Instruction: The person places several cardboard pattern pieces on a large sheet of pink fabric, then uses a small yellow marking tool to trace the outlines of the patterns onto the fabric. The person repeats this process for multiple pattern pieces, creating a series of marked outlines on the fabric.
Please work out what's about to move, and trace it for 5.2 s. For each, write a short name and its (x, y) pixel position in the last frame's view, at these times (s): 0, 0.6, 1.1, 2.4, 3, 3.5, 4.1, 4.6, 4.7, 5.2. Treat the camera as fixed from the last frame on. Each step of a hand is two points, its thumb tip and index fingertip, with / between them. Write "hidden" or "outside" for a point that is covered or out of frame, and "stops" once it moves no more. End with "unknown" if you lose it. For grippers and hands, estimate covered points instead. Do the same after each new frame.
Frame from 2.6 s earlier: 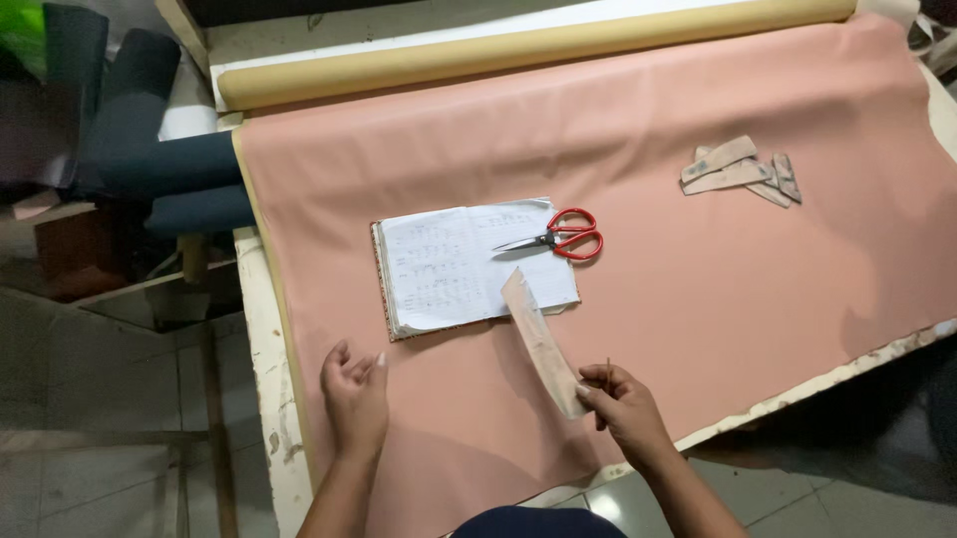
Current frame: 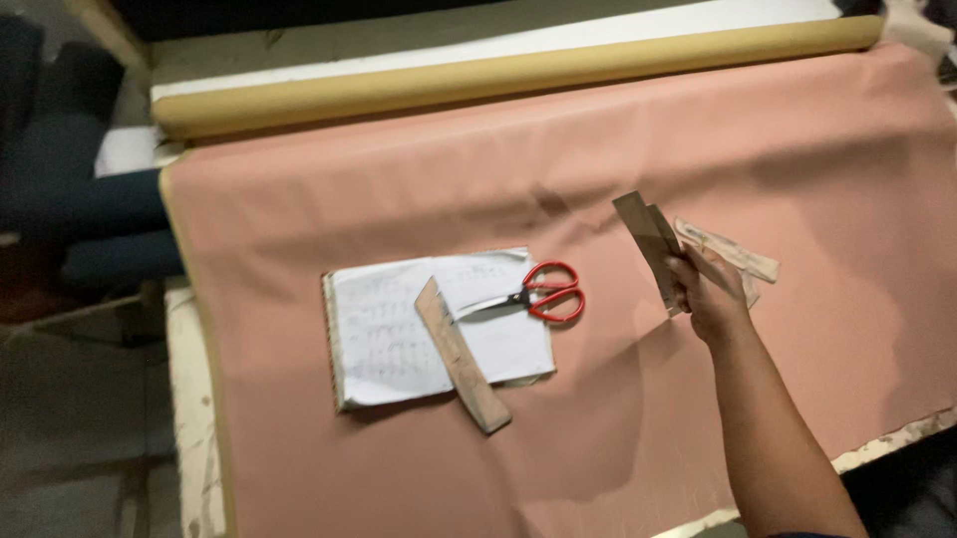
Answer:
medium curved cardboard pattern: hidden (506, 484) (459, 483) (458, 405) stops
straight cardboard strip pattern: (646, 239) (390, 431) (285, 434) (316, 436) (403, 454) (481, 438) (628, 418) (612, 328) stops
short notched cardboard pattern: hidden hidden hidden hidden hidden hidden (607, 520) (636, 482) (652, 464) (639, 461)
long notched cardboard pattern: (665, 247) (399, 494) (295, 490) (279, 476) (350, 479) (437, 477) (558, 460) (595, 427) (595, 432) (565, 446)
small yellow marking tool: hidden hidden hidden (429, 518) (420, 534) (489, 509) (667, 475) (647, 476) (664, 468) (652, 443)
left hand: (335, 525)/(318, 520) outside/(386, 478) (281, 480)/(312, 474) (294, 486)/(320, 480) (365, 523)/(381, 519) (453, 525)/(468, 499) (584, 491)/(586, 467) (607, 454)/(617, 447) (601, 452)/(617, 445) (571, 448)/(580, 439)
right hand: (669, 264)/(667, 256) (412, 467)/(412, 470) (480, 513)/(509, 469) outside/(432, 507) outside outside/(477, 512) (653, 481)/(644, 478) (632, 485)/(621, 472) (647, 479)/(635, 468) (640, 460)/(636, 454)

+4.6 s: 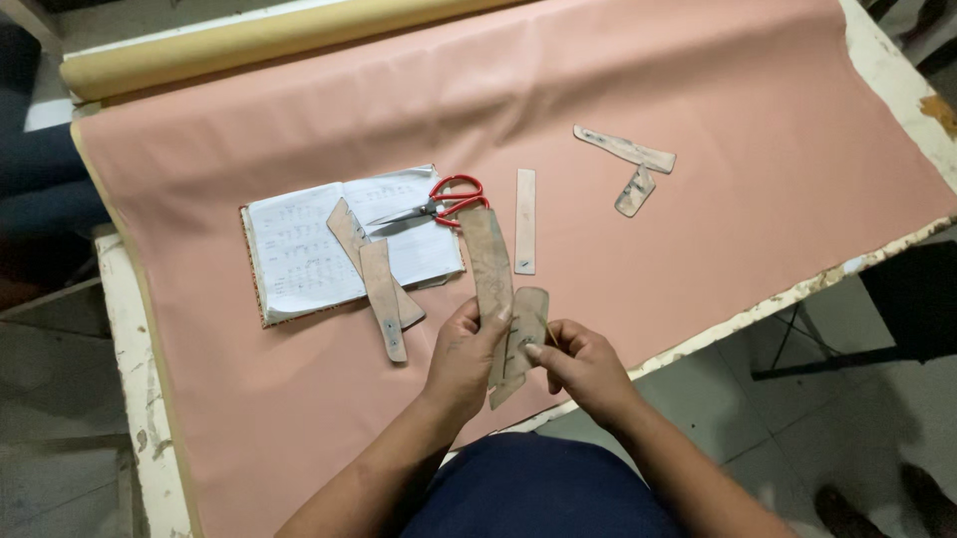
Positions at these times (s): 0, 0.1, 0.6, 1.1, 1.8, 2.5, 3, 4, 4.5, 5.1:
short notched cardboard pattern: (525, 329) (545, 316) (545, 327) (555, 224) stops
long notched cardboard pattern: (492, 291) (495, 298) (485, 328) (436, 367) (450, 357) (500, 305) (497, 317) (584, 275) (586, 232) (566, 216)
long tapered cardboard pattern: (625, 149) (625, 149) (625, 149) (614, 145) (644, 168) (581, 283) (571, 312) (627, 277) (616, 235) (596, 224)
small rounded cardboard pattern: (636, 193) (636, 193) (636, 193) (627, 196) (615, 216) (539, 329) (531, 328) (613, 267) (613, 255) (612, 241)
small yellow marking tool: (552, 336) (567, 327) (567, 317) hidden hidden (607, 295) (592, 309) (648, 287) (645, 255) (638, 242)
left hand: (502, 312)/(515, 308) (499, 313)/(517, 308) (490, 327)/(502, 321) (450, 379)/(454, 376) (461, 354)/(460, 341) (516, 321)/(519, 313) (511, 324)/(518, 318) (595, 296)/(589, 267) (609, 271)/(598, 259) (576, 254)/(586, 250)
right hand: (536, 343)/(532, 339) (550, 337)/(544, 333) (555, 331)/(555, 330) (617, 201)/(640, 150) (619, 215)/(621, 217) (593, 301)/(586, 306) (584, 326)/(578, 326) (629, 300)/(631, 308) (629, 268)/(621, 266) (609, 275)/(604, 268)

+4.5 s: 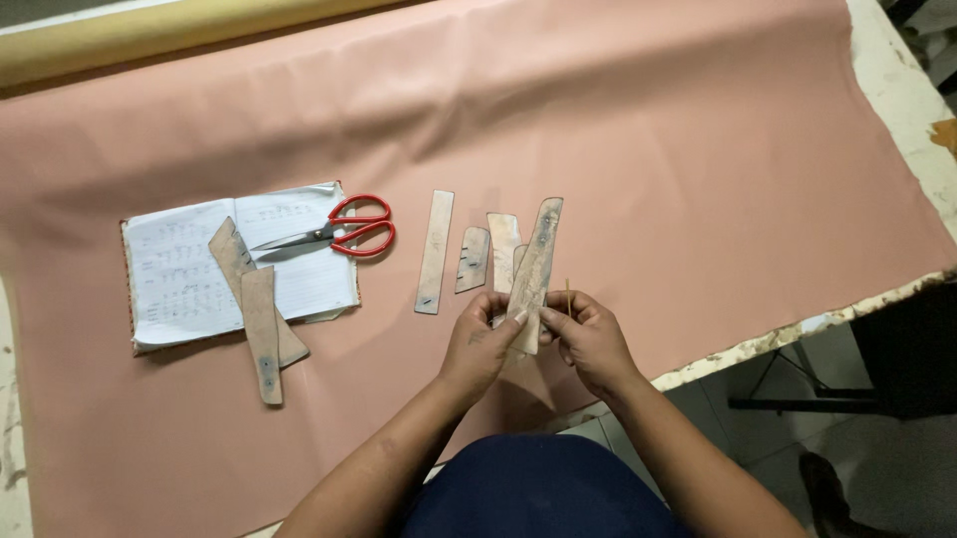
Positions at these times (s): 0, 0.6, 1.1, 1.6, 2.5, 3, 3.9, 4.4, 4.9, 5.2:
open notebook: (239, 266) (239, 266) (239, 266) (239, 266) (246, 254) (271, 242) (283, 241) stops
long notched cardboard pattern: (505, 266) (484, 247) (527, 218) (527, 218) (527, 218) (527, 218) (527, 218) (527, 218) hidden hidden
long tapered cardboard pattern: (534, 275) (511, 261) (362, 288) (227, 323) (77, 402) (87, 402) (146, 305) (125, 308) (92, 310) (95, 310)
small rounded cardboard pattern: (524, 299) (530, 281) (544, 223) (544, 223) (544, 223) (544, 223) hidden hidden hidden hidden
small yellow marking tool: (568, 297) (567, 279) (566, 266) (397, 318) (287, 321) (222, 323) (177, 309) (156, 328) (124, 336) (128, 332)
left hand: (520, 316)/(516, 298) (485, 294)/(499, 288) (349, 311)/(406, 293) (201, 346)/(285, 322) (64, 432)/(132, 404) (87, 432)/(124, 427) (86, 356)/(53, 333) (61, 367)/(55, 346) (55, 372)/(52, 355) (77, 374)/(75, 355)
right hand: (548, 312)/(543, 306) (525, 317)/(523, 308) (547, 282)/(555, 273) (384, 335)/(396, 316) (194, 330)/(195, 303) (222, 338)/(225, 309) (162, 322)/(182, 299) (152, 357)/(156, 316) (122, 360)/(126, 322) (125, 355)/(133, 319)

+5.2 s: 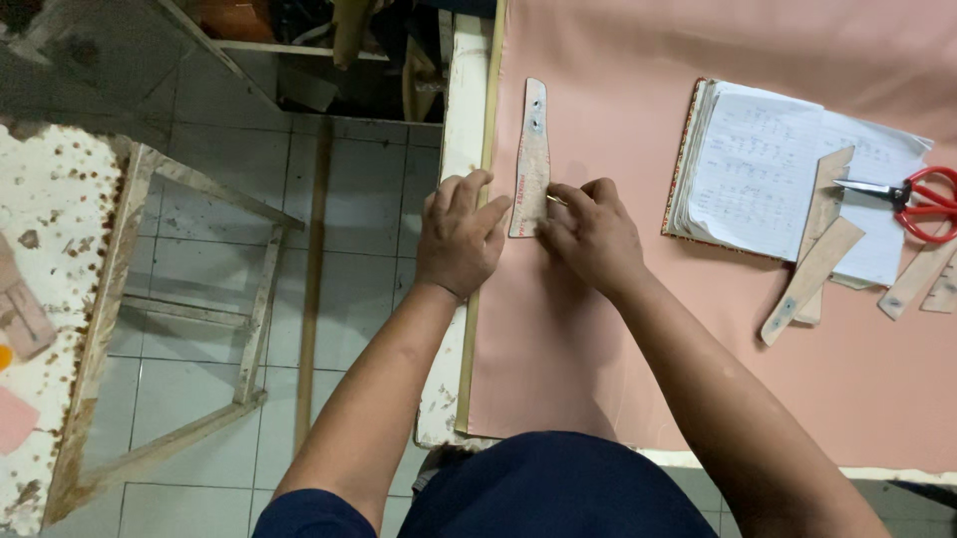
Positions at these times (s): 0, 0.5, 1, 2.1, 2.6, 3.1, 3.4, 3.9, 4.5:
long tapered cardboard pattern: (531, 160) (536, 147) (541, 103) (535, 158) stops
small yellow marking tool: (553, 199) (542, 167) (578, 114) (550, 218) (546, 214) (546, 216) (562, 214) (555, 241) (544, 222)
right hand: (545, 222)/(558, 186) (532, 178)/(560, 155) (563, 136)/(563, 118) (539, 229)/(546, 197) (534, 233)/(542, 194) (532, 234)/(542, 192) (554, 221)/(556, 194) (557, 247)/(556, 225) (534, 231)/(539, 195)

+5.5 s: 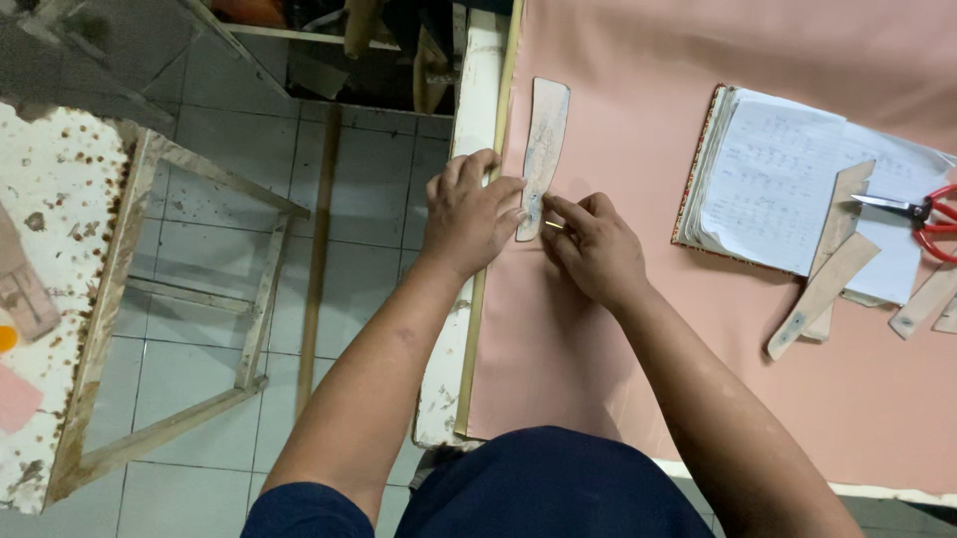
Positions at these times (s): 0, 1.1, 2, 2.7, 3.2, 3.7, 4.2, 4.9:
long tapered cardboard pattern: (543, 157) (546, 132) (547, 133) (547, 156) stops
small yellow marking tool: (555, 226) (537, 151) (557, 61) (581, 108) (556, 220) (535, 238) (537, 187) (546, 200)
left hand: (521, 217)/(521, 187) (557, 232)/(554, 210) (549, 182)/(550, 153) (534, 178)/(546, 150) (520, 176)/(543, 149) (525, 209)/(534, 159) (532, 163)/(538, 152) (522, 175)/(536, 156)
right hand: (549, 232)/(549, 196) (528, 156)/(536, 157) (550, 65)/(550, 64) (579, 107)/(584, 103) (556, 225)/(557, 218) (539, 243)/(538, 237) (540, 197)/(535, 189) (557, 204)/(558, 197)

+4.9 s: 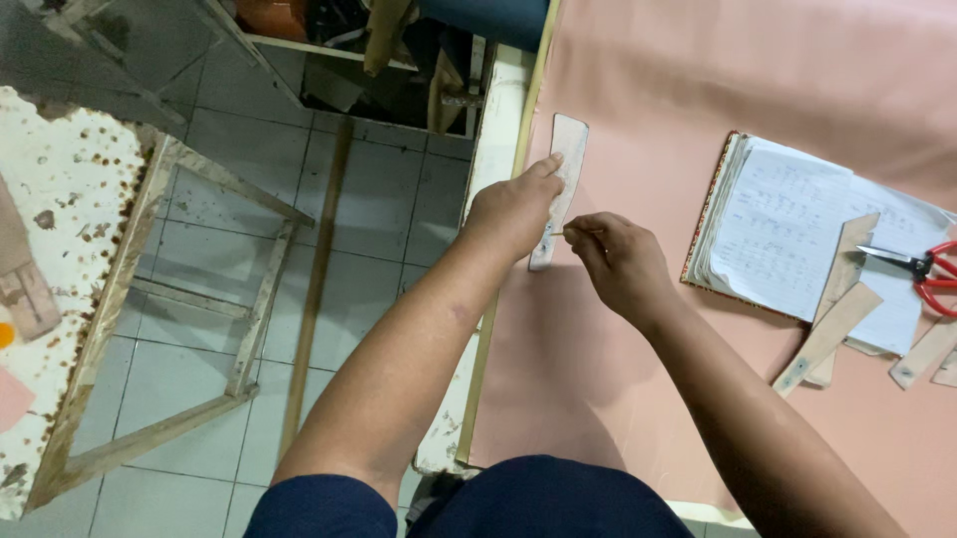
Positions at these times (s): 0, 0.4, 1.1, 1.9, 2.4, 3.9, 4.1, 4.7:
long tapered cardboard pattern: (561, 188) (560, 190) (497, 169) (601, 204) (592, 206) stops
small yellow marking tool: (561, 233) (558, 249) (668, 322) (634, 235) (622, 245) (616, 250) stops
left hand: (537, 206)/(552, 189) (541, 212)/(550, 193) (492, 225)/(477, 205) (560, 243)/(575, 215) (562, 236)/(576, 223) (564, 257)/(575, 228) stops
right hand: (571, 238)/(572, 231) (571, 252)/(570, 245) (654, 329)/(635, 316) (604, 238)/(614, 236) (600, 265)/(612, 233) (598, 274)/(607, 234) stops

